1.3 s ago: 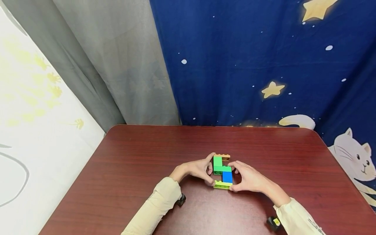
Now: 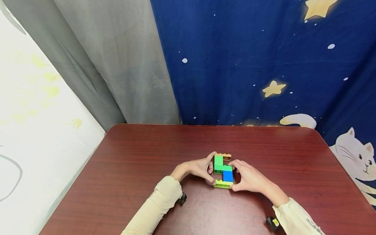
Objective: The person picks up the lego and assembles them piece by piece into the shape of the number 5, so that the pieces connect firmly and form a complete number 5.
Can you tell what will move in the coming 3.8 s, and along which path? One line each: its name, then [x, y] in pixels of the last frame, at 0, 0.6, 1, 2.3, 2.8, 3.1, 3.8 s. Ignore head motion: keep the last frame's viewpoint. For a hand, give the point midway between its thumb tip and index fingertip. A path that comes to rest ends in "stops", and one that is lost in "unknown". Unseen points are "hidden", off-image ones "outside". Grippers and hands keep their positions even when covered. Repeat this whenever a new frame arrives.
left hand: [214, 169] [205, 162] [199, 171] [202, 177] [198, 178] unknown
right hand: [226, 177] [236, 175] [243, 178] [245, 181] stops

